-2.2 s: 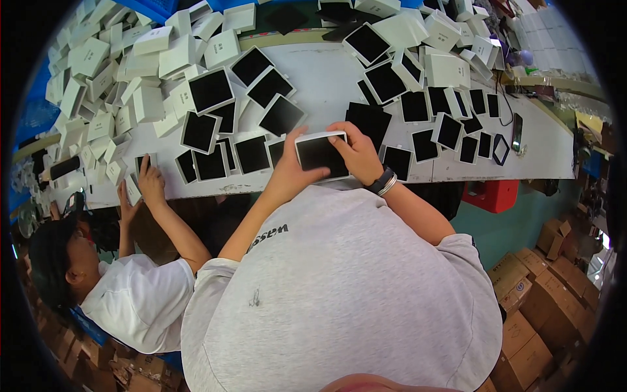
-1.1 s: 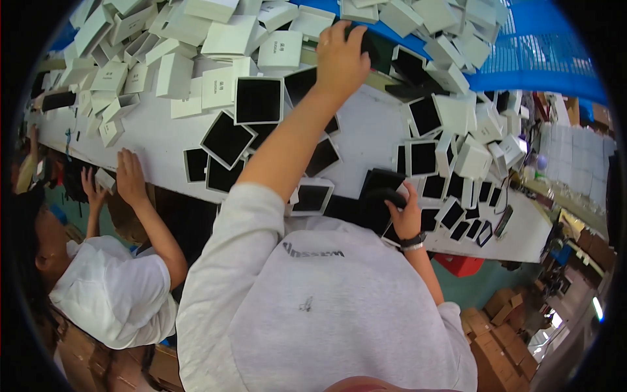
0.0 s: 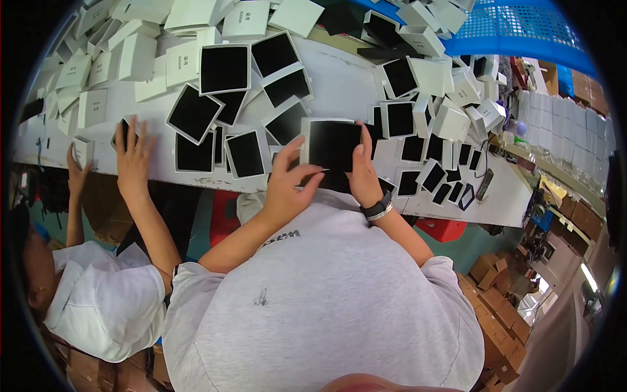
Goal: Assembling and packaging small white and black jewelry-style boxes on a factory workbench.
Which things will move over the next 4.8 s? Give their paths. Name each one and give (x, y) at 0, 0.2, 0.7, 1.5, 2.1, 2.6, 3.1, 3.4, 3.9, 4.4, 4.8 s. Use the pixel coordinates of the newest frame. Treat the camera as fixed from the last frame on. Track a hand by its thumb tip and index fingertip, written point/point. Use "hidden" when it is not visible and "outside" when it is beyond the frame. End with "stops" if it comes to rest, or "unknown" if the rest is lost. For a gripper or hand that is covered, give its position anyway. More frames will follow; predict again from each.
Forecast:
white box tray: (323, 144) (333, 153) (329, 168) (312, 170) (309, 152) (257, 132) stops
black square foam pad: (334, 145) (338, 152) (331, 173) (312, 175) (309, 154) (257, 132) stops
white box tray: (296, 16) (296, 16) (296, 16) (296, 16) (296, 16) (299, 21) (335, 176) (300, 161) (292, 164) (320, 171) (307, 172)
black square foam pad: hidden hidden hidden hidden hidden hidden (358, 139) (358, 139) (335, 158) (324, 181) (312, 182)
left hand: (316, 175)/(317, 169) (317, 180)/(310, 156) (314, 191)/(313, 155) (311, 154)/(302, 148) (305, 154)/(287, 127) (255, 157)/(243, 132) (312, 171)/(307, 148) (297, 171)/(282, 144) (293, 171)/(271, 138) (314, 194)/(307, 160) (309, 180)/(296, 161)
right hand: (349, 147)/(357, 126) (352, 149)/(360, 124) (349, 163)/(350, 145) (328, 175)/(339, 152) (317, 171)/(320, 147) (301, 24)/(325, 6) (349, 208)/(344, 195) (366, 152)/(372, 144) (349, 170)/(351, 165) (323, 204)/(352, 179) (342, 182)/(338, 161)

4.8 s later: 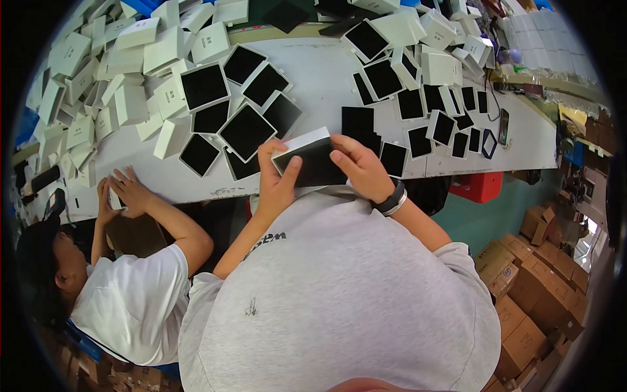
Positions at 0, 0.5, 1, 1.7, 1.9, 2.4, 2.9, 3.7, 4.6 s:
white box tray: (306, 157) (305, 154) (202, 151) (205, 138) hidden hidden hidden hidden hidden
black square foam pad: (311, 164) (306, 157) (203, 153) (204, 139) hidden hidden hidden hidden hidden
white box tray: hidden hidden hidden hidden hidden outside (344, 115) (355, 125) (343, 143)
black square foam pad: (358, 121) (358, 121) (356, 124) (333, 139) (333, 131) (332, 138) (403, 120) (366, 124) (344, 143)
left hand: (299, 158)/(283, 144) (293, 146)/(286, 141) (188, 147)/(184, 134) (303, 34)/(288, 6) (302, 17)/outside (301, 3)/outside (342, 154)/(330, 135) (345, 178)/(337, 138) (331, 158)/(311, 116)
right hand: (332, 151)/(325, 133) (332, 162)/(330, 143) (362, 126)/(373, 112) (358, 146)/(357, 139) (356, 143)/(353, 136) (369, 144)/(365, 129) (404, 126)/(401, 118) (368, 120)/(379, 99) (355, 152)/(363, 111)

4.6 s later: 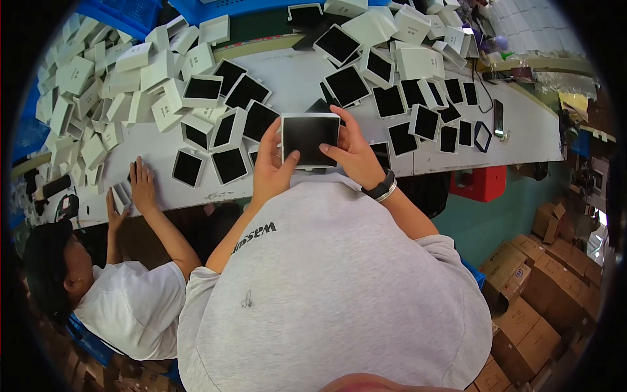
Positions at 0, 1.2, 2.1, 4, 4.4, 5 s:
white box tray: (311, 140) (259, 162) hidden hidden hidden hidden
black square foam pad: (311, 140) (258, 165) hidden hidden hidden hidden
white box tray: hidden hidden outside (292, 156) (275, 164) hidden
black square foam pad: hidden (316, 114) (338, 127) (293, 158) (276, 167) hidden
black square foam pad: hidden hidden hidden (328, 101) (328, 101) (363, 95)
left hand: (301, 156)/(279, 118) (234, 168)/(222, 152) outside (278, 163)/(271, 136) (268, 150)/(259, 139) (286, 143)/(281, 120)
right hand: (322, 148)/(330, 109) (298, 171)/(284, 145) (357, 136)/(361, 122) (306, 161)/(305, 147) (298, 152)/(308, 148) (369, 103)/(371, 96)

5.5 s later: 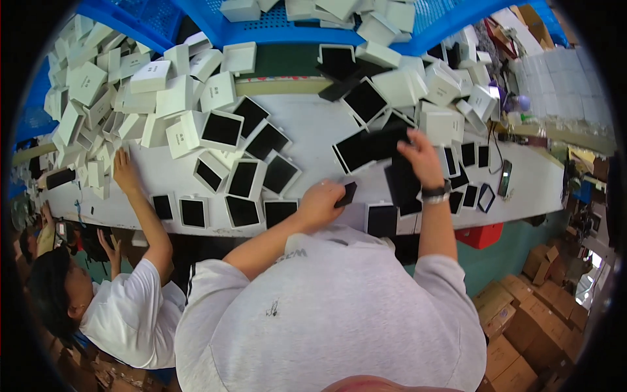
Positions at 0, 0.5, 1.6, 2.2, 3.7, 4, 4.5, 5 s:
black square foam pad: (388, 142) (359, 26) (315, 211) (313, 214) (286, 212) (286, 212) (286, 212) hidden
white box tray: hidden hidden (305, 190) (312, 204) (286, 212) (286, 212) (286, 212) hidden
black square foam pad: (403, 183) (403, 183) (403, 183) (403, 183) (374, 219) (374, 233) (388, 167) (341, 191)
white box tray: hidden hidden hidden hidden hidden (311, 9) (335, 111) (328, 202)
left hand: (341, 208)/(340, 201) (350, 210)/(349, 193) (286, 220)/(285, 198) (314, 224)/(299, 200) (258, 84)/(235, 66) (330, 35)/(322, 21) (323, 139)/(319, 128) (332, 231)/(297, 196)
right hand: (398, 147)/(400, 137) (359, 13)/(366, 9) (327, 224)/(344, 222) (330, 225)/(338, 207) (384, 218)/(380, 203) (386, 242)/(385, 229) (403, 176)/(402, 164) (349, 199)/(352, 185)

